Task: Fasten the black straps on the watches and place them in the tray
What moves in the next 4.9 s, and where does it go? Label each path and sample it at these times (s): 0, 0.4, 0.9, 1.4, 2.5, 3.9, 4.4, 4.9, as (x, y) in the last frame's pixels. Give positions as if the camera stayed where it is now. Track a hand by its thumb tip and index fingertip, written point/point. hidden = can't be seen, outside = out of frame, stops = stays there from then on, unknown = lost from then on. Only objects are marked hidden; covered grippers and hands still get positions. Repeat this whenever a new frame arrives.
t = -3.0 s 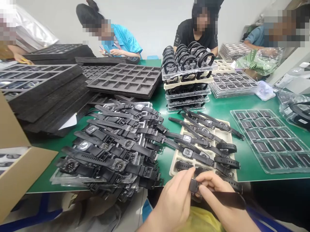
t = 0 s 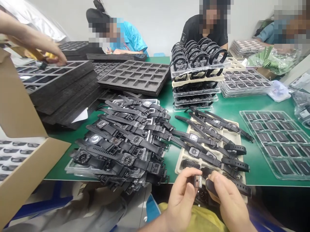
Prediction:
black smartwatch with strap: (203, 187) (206, 189) (206, 187) (203, 191) (208, 207) (210, 183) (198, 187) (206, 193)
left hand: (187, 184)/(199, 175) (204, 197)/(212, 185) (202, 189)/(207, 178) (204, 198)/(210, 184) (204, 196)/(214, 207) (202, 190)/(209, 184) (201, 186)/(203, 181) (207, 200)/(210, 201)
right hand: (214, 177)/(209, 196) (211, 180)/(203, 181) (214, 176)/(208, 180) (213, 185)/(205, 178) (205, 153)/(204, 161) (212, 175)/(208, 189) (204, 193)/(197, 176) (197, 202)/(195, 188)

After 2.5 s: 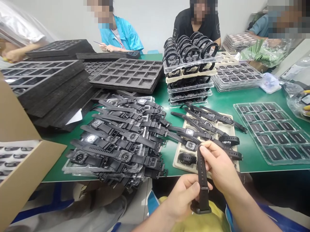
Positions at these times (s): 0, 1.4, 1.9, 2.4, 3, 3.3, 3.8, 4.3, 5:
black smartwatch with strap: (203, 193) (205, 170) (194, 174) (200, 180) (198, 175) (200, 174) (203, 174) (198, 172) (198, 176)
left hand: (199, 184)/(209, 194) (197, 179)/(204, 173) (197, 176)/(199, 171) (201, 186)/(205, 188) (203, 186)/(201, 171) (199, 181)/(200, 171) (202, 184)/(202, 172) (201, 181)/(200, 169) (197, 183)/(195, 174)
right hand: (199, 144)/(199, 152) (206, 165)/(204, 178) (199, 182)/(192, 166) (193, 191)/(191, 178) (204, 178)/(204, 177) (208, 176)/(209, 161) (218, 175)/(210, 174) (206, 173)/(199, 168) (204, 175)/(194, 171)

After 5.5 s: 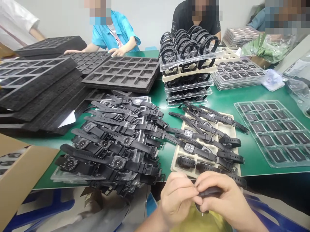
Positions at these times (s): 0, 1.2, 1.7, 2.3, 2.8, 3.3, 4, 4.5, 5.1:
black smartwatch with strap: (208, 195) (228, 127) stops
black smartwatch with strap: (227, 119) (227, 119) (225, 118) hidden (197, 181) (190, 187) (171, 192) (175, 209) (185, 190)
left hand: (200, 197)/(198, 194) (182, 191)/(184, 196) unknown
right hand: (193, 208)/(196, 194) (224, 125)/(221, 124) (222, 116)/(227, 119) (258, 124)/(253, 122) (206, 168)/(205, 164) (208, 180)/(209, 176) (219, 181)/(214, 169) (218, 174)/(216, 159) (201, 173)/(196, 173)

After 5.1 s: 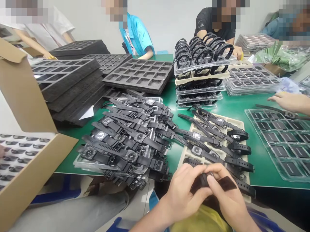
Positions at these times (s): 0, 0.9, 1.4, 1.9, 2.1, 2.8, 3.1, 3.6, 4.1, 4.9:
black smartwatch with strap: (203, 180) (202, 181) (198, 188) (202, 184) (199, 183) (197, 181) (203, 195) (212, 199) (209, 182) (212, 180)
left hand: (211, 191)/(207, 169) (207, 193)/(204, 170) (178, 180)/(190, 165) (189, 186)/(199, 176) (197, 189)/(204, 176) (199, 185)/(206, 178) (202, 192)/(207, 196) (209, 192)/(220, 206) (207, 190)/(211, 176) (203, 188)/(215, 184)
right hand: (210, 175)/(204, 174) (209, 175)/(214, 176) (220, 186)/(211, 176) (213, 171)/(208, 181) (208, 169)/(203, 180) (206, 173)/(197, 170) (201, 177)/(199, 185) (212, 148)/(213, 157) (208, 184)/(203, 174) (210, 177)/(207, 182)

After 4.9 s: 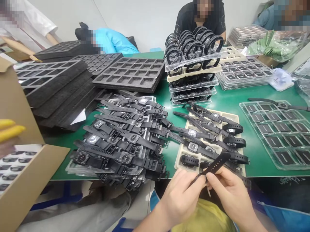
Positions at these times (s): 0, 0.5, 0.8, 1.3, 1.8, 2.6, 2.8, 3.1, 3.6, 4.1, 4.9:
black smartwatch with strap: (207, 176) (193, 183) (197, 183) (207, 181) (205, 181) (206, 183) (206, 184) (202, 185) stops
left hand: (198, 184)/(210, 179) (190, 177)/(186, 175) (191, 179)/(191, 177) (203, 197)/(197, 169) (207, 190)/(205, 178) (206, 194)/(205, 182) (206, 193)/(205, 181) (206, 193)/(205, 180) (209, 200)/(205, 176) (206, 190)/(204, 179) (204, 186)/(202, 178)
right hand: (205, 173)/(203, 178) (197, 187)/(192, 167) (196, 191)/(191, 172) (212, 180)/(213, 182) (207, 181)/(208, 185) (218, 182)/(209, 175) (217, 183)/(208, 183) (211, 185)/(202, 184) (211, 183)/(204, 181) (212, 184)/(199, 174) (209, 183)/(199, 183)

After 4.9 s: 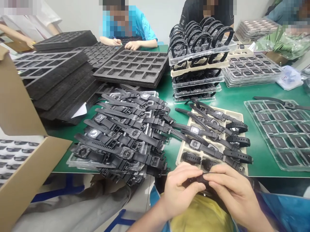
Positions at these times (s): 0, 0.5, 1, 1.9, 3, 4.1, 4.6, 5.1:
black smartwatch with strap: (202, 182) (206, 181) (204, 183) (210, 182) (221, 184) (237, 116) (236, 117) (234, 114)
left hand: (207, 185)/(205, 176) (212, 191)/(207, 178) (212, 190)/(209, 180) (205, 185)/(209, 175) (204, 184)/(208, 180) (187, 182)/(193, 186) (186, 183)/(193, 186) (191, 185)/(199, 189)
right hand: (211, 181)/(202, 181) (214, 180)/(210, 181) (212, 180)/(206, 181) (214, 175)/(211, 176) (210, 182)/(221, 169) (234, 117)/(230, 115) (234, 115)/(228, 115) (201, 147)/(202, 150)

